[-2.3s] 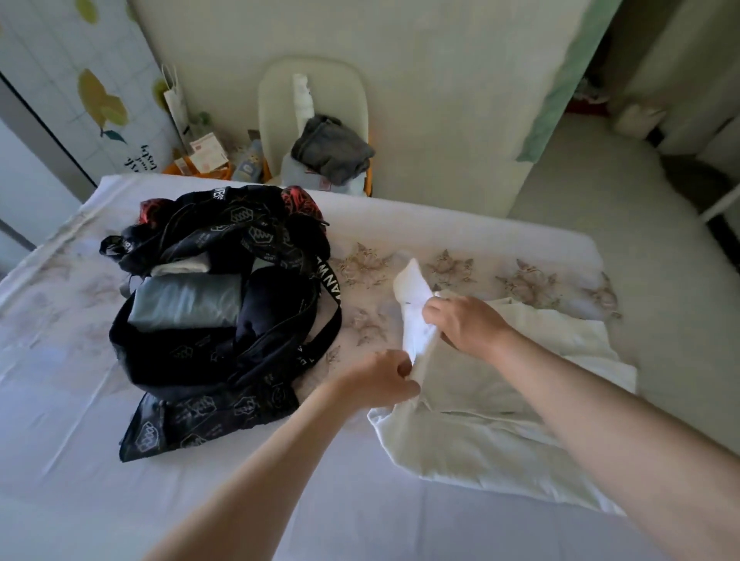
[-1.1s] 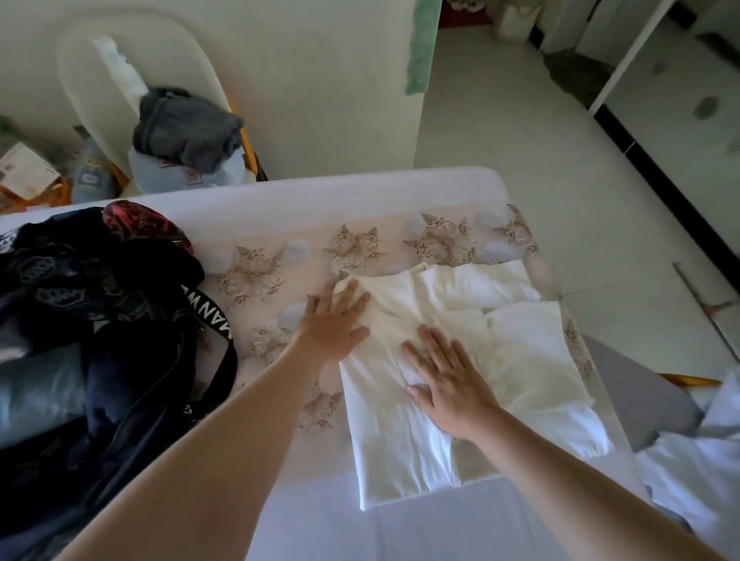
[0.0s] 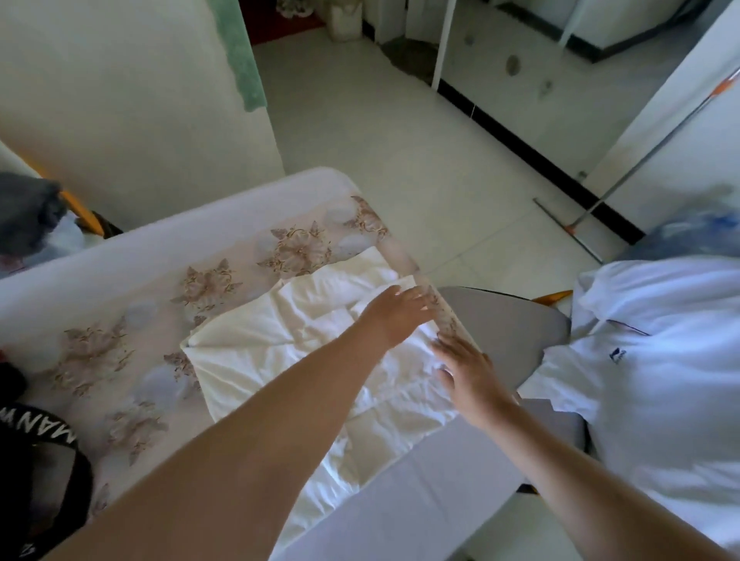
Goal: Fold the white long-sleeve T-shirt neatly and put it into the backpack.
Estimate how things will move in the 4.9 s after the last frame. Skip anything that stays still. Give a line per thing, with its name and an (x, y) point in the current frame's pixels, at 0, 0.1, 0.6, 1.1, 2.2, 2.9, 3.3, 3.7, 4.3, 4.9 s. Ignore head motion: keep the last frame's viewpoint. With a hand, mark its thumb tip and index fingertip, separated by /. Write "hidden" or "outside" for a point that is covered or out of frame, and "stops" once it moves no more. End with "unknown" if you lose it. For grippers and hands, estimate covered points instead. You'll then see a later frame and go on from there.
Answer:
white long-sleeve T-shirt: (330, 376) (350, 376) (318, 405) (283, 421) (274, 412) (286, 399) (281, 377) (285, 378) (292, 391) (281, 394)
left hand: (408, 311)/(435, 304) (403, 309)/(431, 302) (301, 341)/(314, 325) (221, 428)/(240, 395) (319, 538)/(288, 461) (218, 434)/(219, 413) (305, 452)/(294, 388) (283, 454)/(272, 406) (257, 400)/(264, 374) (246, 387)/(221, 357)
right hand: (440, 372)/(430, 347) (439, 359)/(433, 350) (360, 387)/(347, 350) (295, 419)/(276, 378) (367, 465)/(317, 444) (332, 367)/(347, 382) (309, 385)/(304, 356) (331, 424)/(310, 379) (302, 362)/(295, 345) (280, 376)/(280, 350)

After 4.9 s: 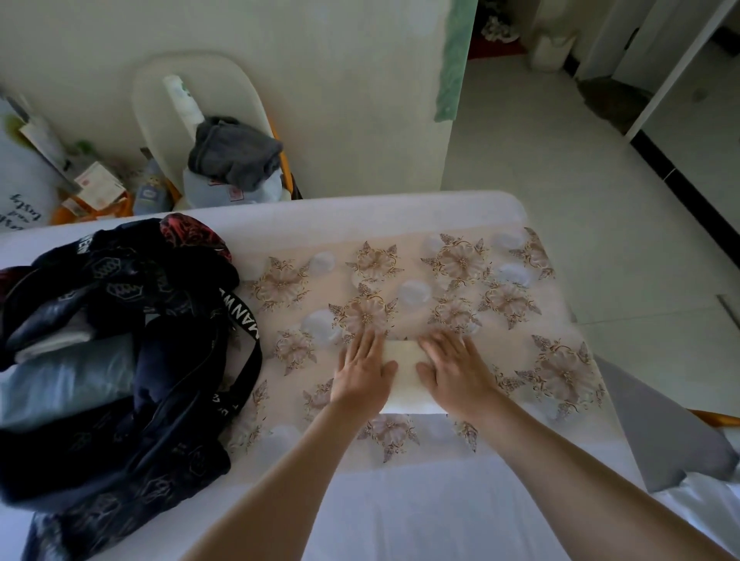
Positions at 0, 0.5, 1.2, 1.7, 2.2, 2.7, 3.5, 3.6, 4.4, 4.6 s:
white long-sleeve T-shirt: (407, 376) (402, 383) (383, 372) (397, 424) (399, 424) (334, 431) (29, 437) (18, 438) (4, 428) (5, 438)
black patterned backpack: (116, 376) (116, 376) (116, 376) (116, 376) (116, 376) (116, 376) (116, 376) (116, 376) (85, 393) (84, 399)
left hand: (390, 357)/(377, 324) (386, 361)/(362, 354) (346, 394)/(360, 364) (376, 399)/(384, 379) (384, 483)/(369, 400) (290, 448)/(298, 416) (3, 426)/outside outside outside outside/(9, 464)
right hand: (420, 361)/(422, 339) (416, 380)/(406, 351) (398, 382)/(394, 355) (415, 420)/(409, 383) (423, 467)/(425, 387) (373, 415)/(371, 386) (60, 410)/(53, 376) (16, 472)/(4, 413) (8, 441)/outside (39, 405)/(21, 381)

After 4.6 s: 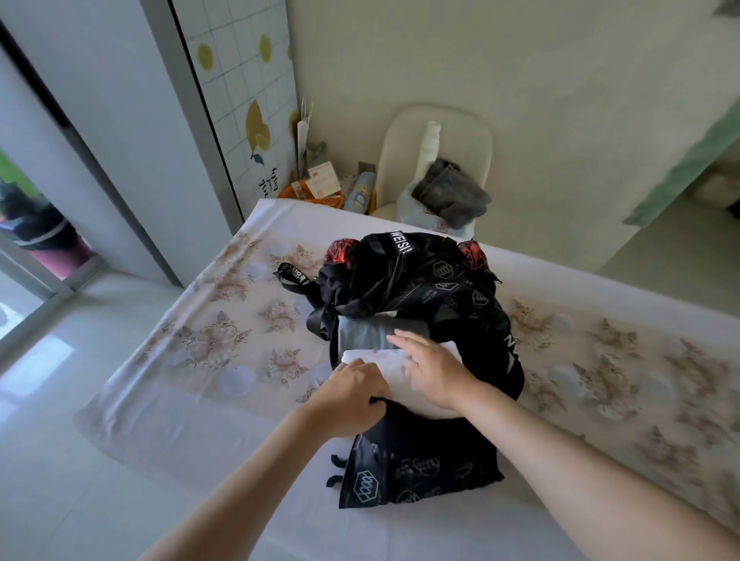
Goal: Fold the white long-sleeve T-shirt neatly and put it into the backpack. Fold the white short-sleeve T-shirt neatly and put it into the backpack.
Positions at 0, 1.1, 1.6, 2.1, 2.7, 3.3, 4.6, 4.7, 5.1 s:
white long-sleeve T-shirt: (401, 376) (386, 376) (390, 382) (391, 381) (392, 384) (429, 383) stops
black patterned backpack: (410, 364) (421, 363) (423, 356) stops
left hand: (379, 394)/(389, 397) (455, 385)/(464, 357) (452, 382)/(454, 360) (443, 386)/(436, 368) (393, 385)/(393, 353) outside outside outside outside
right hand: (407, 359)/(390, 334) (518, 391)/(504, 398) (466, 372)/(438, 351) (454, 361)/(445, 336) (409, 384)/(407, 352) outside outside outside outside

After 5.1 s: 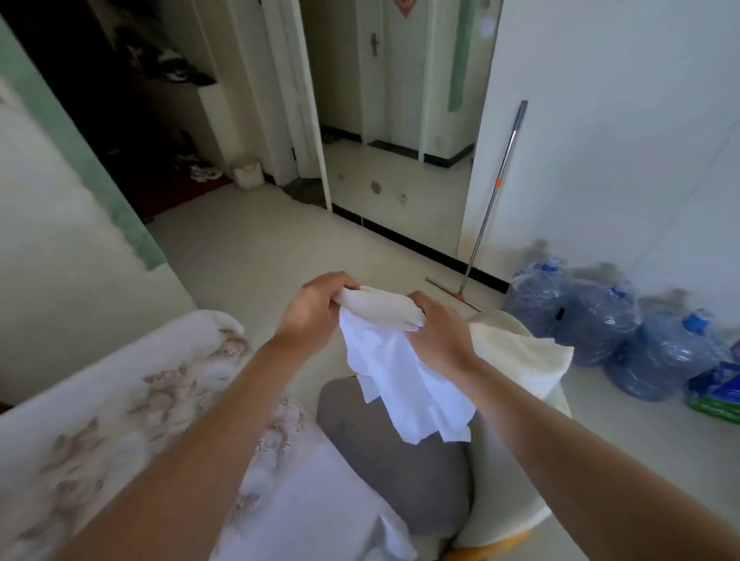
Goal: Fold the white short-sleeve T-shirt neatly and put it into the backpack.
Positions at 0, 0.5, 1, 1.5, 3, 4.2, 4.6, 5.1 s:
white short-sleeve T-shirt with gothic letter: (497, 353) (96, 458) (138, 496) (133, 493) outside outside outside outside
white polo shirt with small logo: (399, 370) (25, 514) outside (17, 558) outside outside outside outside
left hand: (329, 306)/(359, 296) outside outside/(23, 551) (53, 539)/(56, 500) outside outside outside outside
right hand: (419, 326)/(405, 313) (95, 462)/(79, 415) (137, 492)/(124, 463) (66, 500)/(68, 497) outside/(9, 416) outside/(9, 509) (51, 541)/(38, 503) (29, 523)/(12, 478)

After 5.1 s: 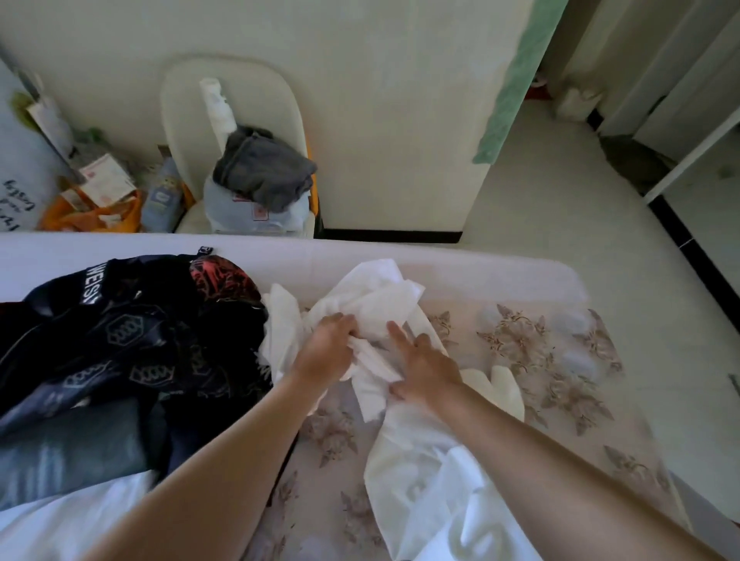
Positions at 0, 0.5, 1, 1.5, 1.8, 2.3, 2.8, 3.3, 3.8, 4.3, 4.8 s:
white short-sleeve T-shirt with gothic letter: (445, 486) (445, 486) (471, 526) (468, 519) (496, 543) (488, 512) (497, 503) (499, 490) (494, 504) (523, 560) outside
white polo shirt with small logo: (347, 327) (320, 291) (314, 312) stops
left hand: (339, 343)/(353, 336) (313, 364)/(320, 321) (443, 448)/(433, 429) (446, 526)/(434, 530) (417, 483)/(414, 439) outside/(465, 540) (440, 470)/(447, 468) (424, 491)/(418, 448) (427, 446)/(417, 443) (614, 489)/(528, 384) unknown
right hand: (394, 381)/(394, 326) (372, 348)/(363, 324) (476, 427)/(466, 397) outside/(525, 522) (583, 511)/(630, 441) outside/(483, 514) (586, 455)/(571, 401) (569, 436)/(549, 432) (529, 445)/(515, 430) outside unknown

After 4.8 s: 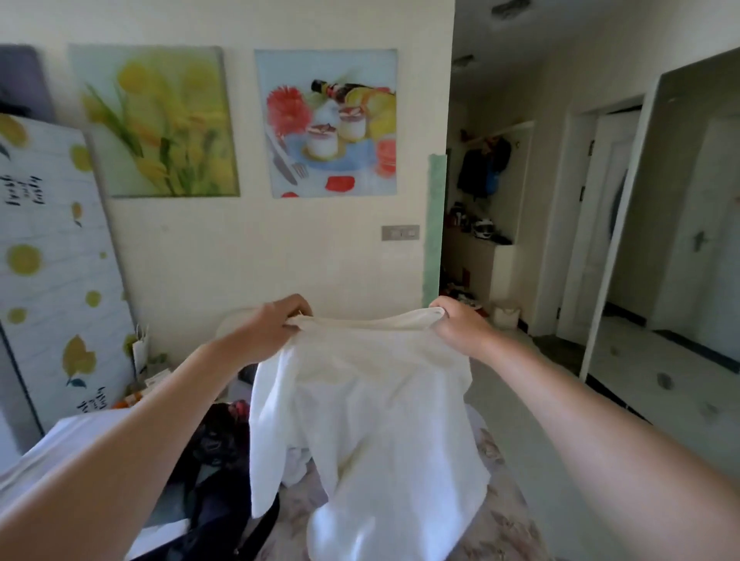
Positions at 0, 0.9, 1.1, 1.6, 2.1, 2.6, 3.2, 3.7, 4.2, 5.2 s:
white short-sleeve T-shirt with gothic letter: (376, 434) (382, 470) (371, 458) (353, 460) (356, 421) (343, 379) (371, 436) (350, 456) (361, 493) (360, 486)
left hand: (290, 330)/(309, 323) (371, 361)/(376, 369) (319, 330)/(351, 291) (356, 342)/(357, 340) (310, 301)/(311, 299) (290, 268)/(286, 273) (275, 306)/(275, 314) (301, 366)/(299, 368) (341, 469)/(349, 456) (300, 519)/(316, 506)
right hand: (430, 325)/(428, 325) (390, 276)/(387, 295) (377, 300)/(364, 316) (378, 390)/(374, 364) (377, 361)/(386, 355) (411, 277)/(425, 304) (430, 310)/(439, 323) (408, 369)/(412, 382) (386, 482)/(386, 456) (412, 511)/(412, 508)

